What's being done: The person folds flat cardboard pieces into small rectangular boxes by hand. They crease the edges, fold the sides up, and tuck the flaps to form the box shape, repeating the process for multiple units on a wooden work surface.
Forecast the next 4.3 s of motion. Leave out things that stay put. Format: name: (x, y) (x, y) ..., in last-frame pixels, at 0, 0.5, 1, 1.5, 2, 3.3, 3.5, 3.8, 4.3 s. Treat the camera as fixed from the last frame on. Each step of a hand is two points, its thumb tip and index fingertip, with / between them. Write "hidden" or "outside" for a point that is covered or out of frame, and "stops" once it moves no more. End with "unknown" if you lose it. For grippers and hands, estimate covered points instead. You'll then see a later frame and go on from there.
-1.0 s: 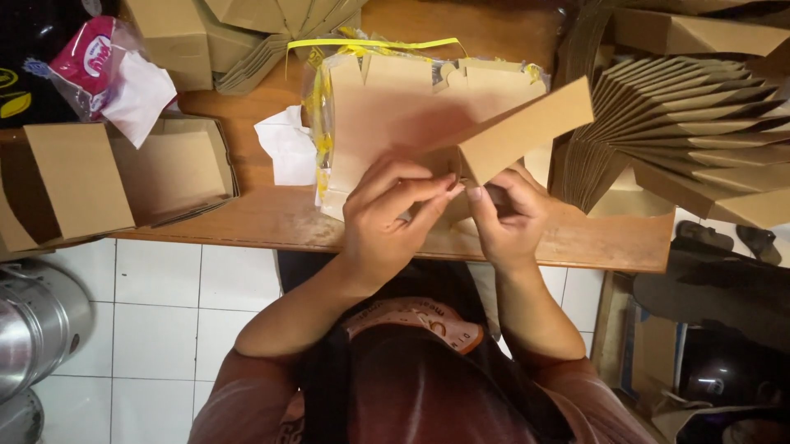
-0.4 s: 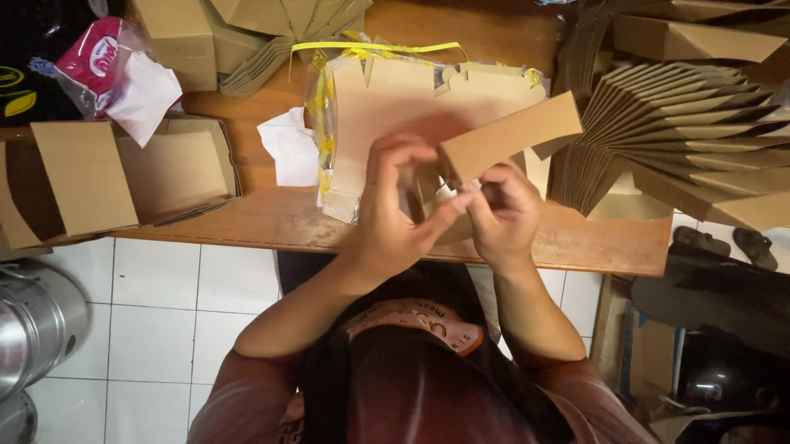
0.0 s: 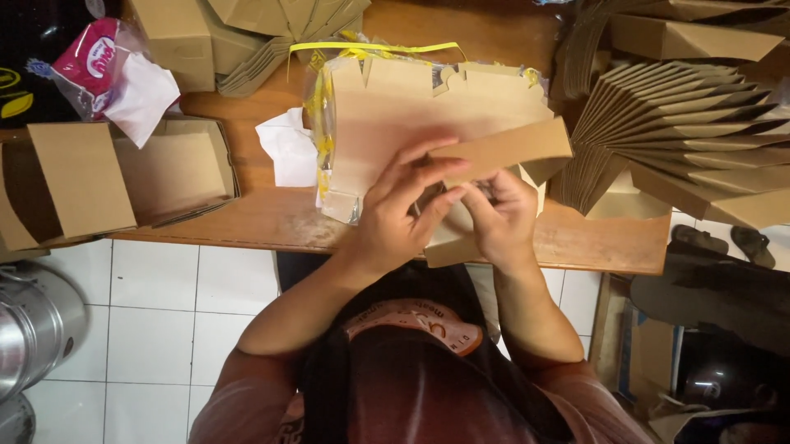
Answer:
brown cardboard box blank: (484, 187) (481, 183) (478, 186) (483, 192) (460, 205) (472, 184) (466, 184) stops
left hand: (459, 187)/(466, 160) (451, 177)/(457, 157) (446, 186)/(451, 161) (445, 194)/(448, 158) (392, 160)/(391, 118) (421, 159)/(428, 125) (432, 166)/(438, 131) (426, 162)/(436, 133) (417, 159)/(438, 117)
right hand: (456, 183)/(455, 180) (457, 180)/(453, 173) (455, 194)/(455, 180) (452, 192)/(453, 186) (522, 172)/(534, 142) (523, 159)/(514, 135) (499, 167)/(492, 140) (494, 169)/(489, 136) (493, 152)/(495, 117)

